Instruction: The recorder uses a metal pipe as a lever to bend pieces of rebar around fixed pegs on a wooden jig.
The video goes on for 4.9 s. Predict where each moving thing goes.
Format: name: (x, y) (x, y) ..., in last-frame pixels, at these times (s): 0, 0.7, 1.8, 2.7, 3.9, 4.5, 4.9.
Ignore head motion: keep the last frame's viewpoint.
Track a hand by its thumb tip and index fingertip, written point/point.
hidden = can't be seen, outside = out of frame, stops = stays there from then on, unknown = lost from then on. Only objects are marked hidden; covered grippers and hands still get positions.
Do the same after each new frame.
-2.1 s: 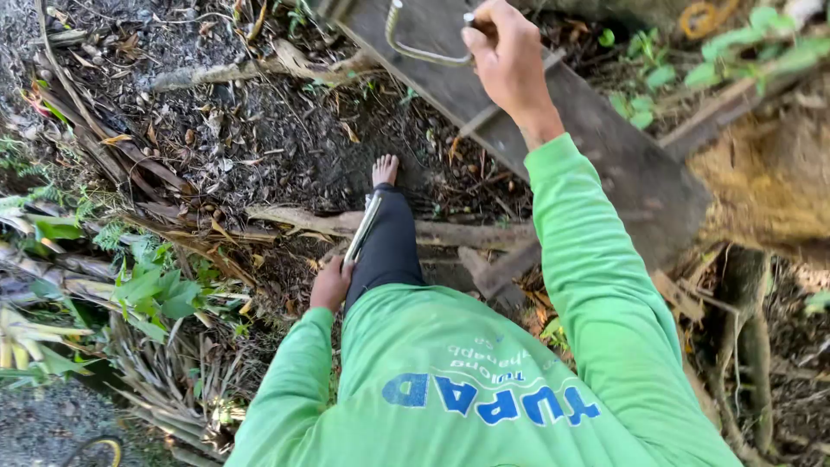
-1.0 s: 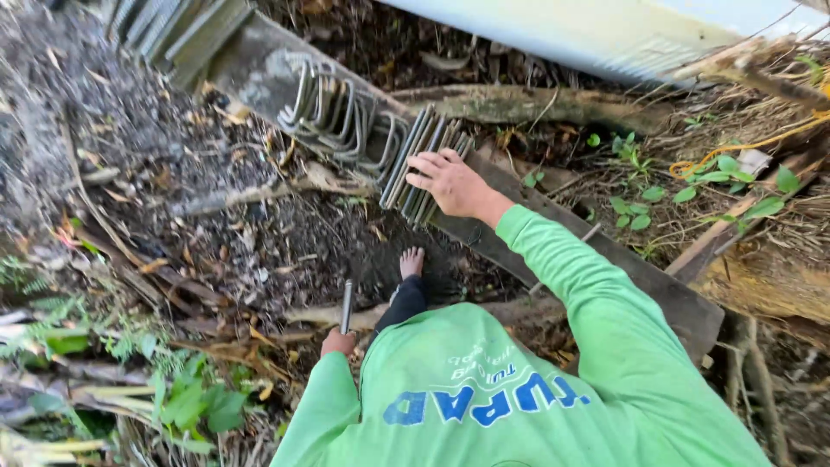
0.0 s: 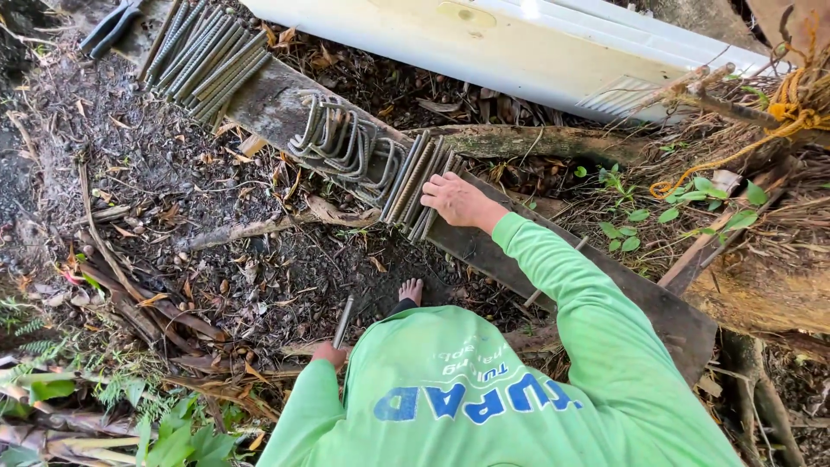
shiny metal pipe: (342, 326) (359, 297) (372, 296) (364, 311) (366, 314) (366, 324) (360, 302)
short ribbed rebar piece: hidden (445, 204) (591, 280) (603, 294) (618, 292) stops
pair of short straight rebars: hidden (441, 207) (627, 283) (688, 305) (660, 258) (553, 212) (469, 200)
left hand: (348, 347)/(334, 347) (360, 321)/(348, 318) (357, 315)/(344, 309) (360, 335)/(352, 330) (351, 331)/(351, 332) (363, 346)/(352, 342) (360, 334)/(348, 331)
right hand: (438, 204)/(426, 203) (447, 204)/(434, 198) (598, 291)/(602, 281) (641, 320)/(650, 315) (621, 277)/(632, 263) (500, 239)/(534, 221) (521, 268)/(532, 254)

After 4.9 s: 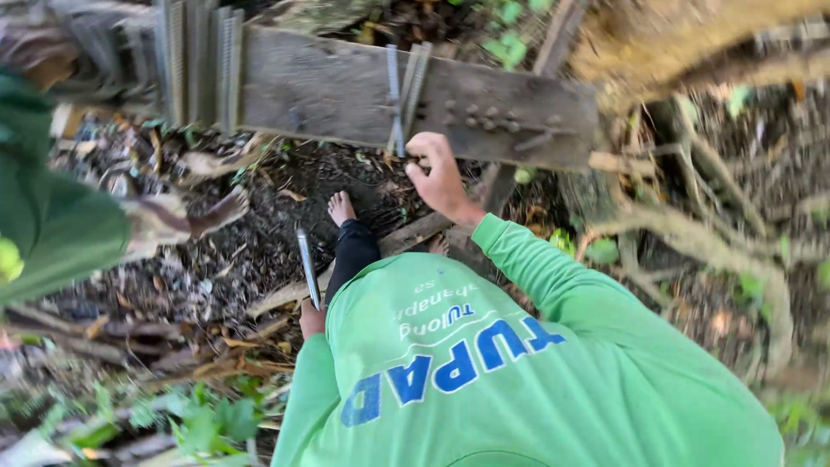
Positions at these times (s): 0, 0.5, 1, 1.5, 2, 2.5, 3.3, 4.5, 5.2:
shiny metal pipe: (309, 271) (352, 193) (565, 176) (498, 283) (462, 258) (473, 220) (522, 221) (517, 225) (525, 240)
short ribbed rebar piece: (525, 126) (525, 126) (458, 104) (393, 83) (402, 112) (338, 109) (414, 110) (462, 89) (461, 78)
left hand: (328, 298)/(316, 301) (363, 230)/(359, 227) unknown
right hand: (413, 166)/(416, 145) (419, 281)/(408, 249) (531, 261)/(517, 247) (465, 313)/(458, 322) (445, 313)/(443, 316) (478, 284)/(477, 277) (505, 277)/(507, 283) (495, 259)/(494, 268) (505, 284)/(510, 295)

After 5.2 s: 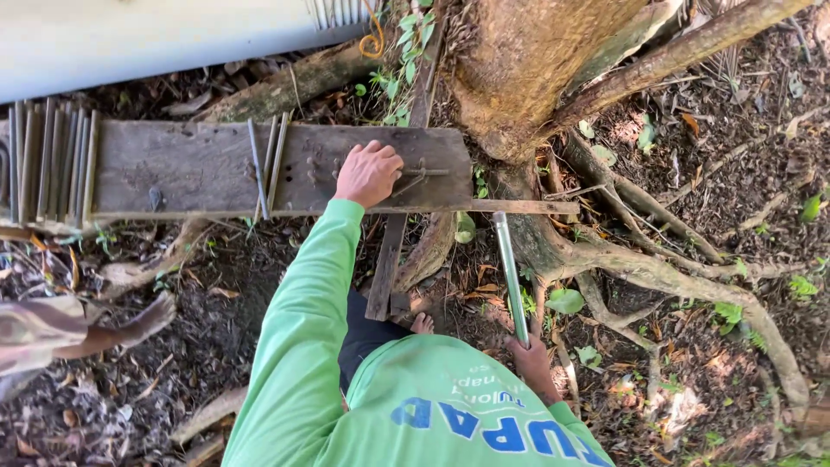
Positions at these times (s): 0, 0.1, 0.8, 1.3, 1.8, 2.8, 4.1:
shiny metal pipe: (514, 292) (517, 288) (555, 263) (532, 244) (552, 224) (538, 178) (535, 172)
left hand: (396, 174)/(394, 169) (399, 173)/(396, 169) (401, 185)/(397, 182) (449, 230)/(452, 222) (400, 184)/(402, 177) (393, 178)/(395, 174) (394, 178)/(397, 173)
right hand: (506, 338)/(516, 349) (510, 337)/(517, 346) (567, 291)/(585, 296) (561, 287)/(579, 293) (568, 247)/(586, 250) (556, 180)/(572, 180) (551, 172)/(568, 174)

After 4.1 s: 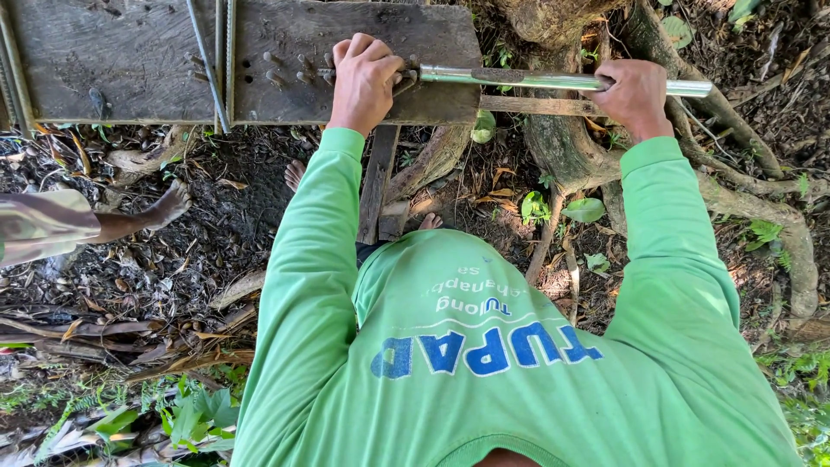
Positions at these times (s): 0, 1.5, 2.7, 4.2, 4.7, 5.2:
shiny metal pipe: (564, 82) (515, 89) (544, 88) hidden (503, 114) (504, 106)
short ribbed rebar piece: (394, 74) (399, 40) (387, 37) hidden hidden (371, 5)
left hand: (395, 70)/(400, 64) (382, 39)/(392, 33) (392, 40)/(397, 35) unknown
right hand: (583, 86)/(603, 94) (586, 127)/(594, 120) (636, 121)/(641, 118) (652, 130)/(659, 119) (586, 175)/(595, 179) (574, 174)/(581, 181)

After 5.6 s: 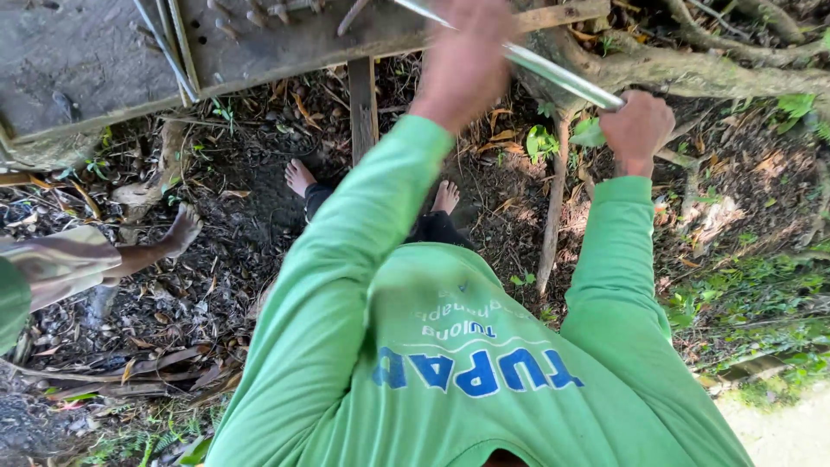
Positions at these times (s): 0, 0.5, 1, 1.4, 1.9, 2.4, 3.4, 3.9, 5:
shiny metal pipe: (519, 53) (507, 76) (493, 105) (478, 76) (473, 100) (475, 106) (440, 108) (435, 100) (386, 87)
left hand: (479, 50)/(496, 42) (627, 113)/(616, 109) (562, 199)/(546, 200) (551, 215)/(538, 209) (578, 227)/(556, 214) (539, 268)/(523, 255) (461, 202)/(452, 184) (441, 197)/(428, 182) (426, 210)/(415, 204)
right hand: (608, 110)/(615, 111) (625, 124)/(622, 135) (538, 212)/(556, 207) (519, 237)/(519, 232) (524, 254)/(515, 245) (476, 287)/(476, 265) (417, 292)/(410, 279) (458, 205)/(453, 204) (290, 159)/(255, 159)

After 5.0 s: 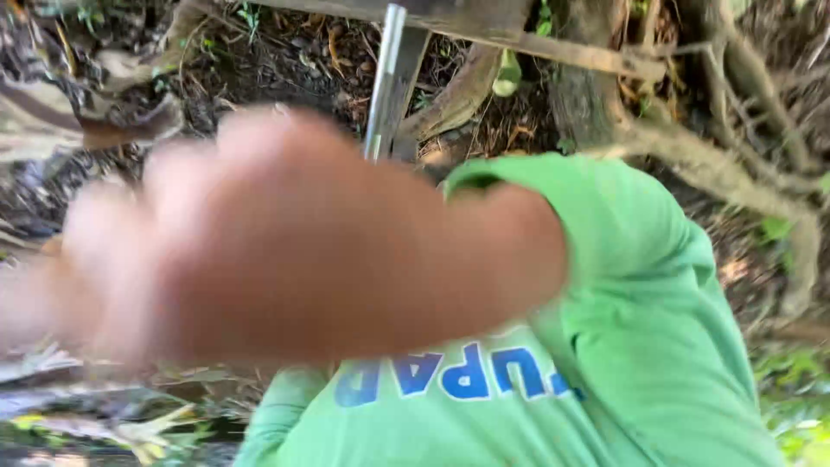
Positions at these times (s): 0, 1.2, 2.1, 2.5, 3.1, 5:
shiny metal pipe: (380, 117) (352, 139) (357, 135) (362, 135) (367, 137) (549, 143)
short ribbed rebar piece: hidden outside outside outside outside (396, 41)
left hand: (380, 251)/(371, 240) (374, 240)/(364, 230) (377, 237)/(367, 229) (381, 237)/(370, 229) (380, 238)/(367, 229) (382, 83)/(364, 55)
right hand: (222, 240)/(177, 230) outside unknown

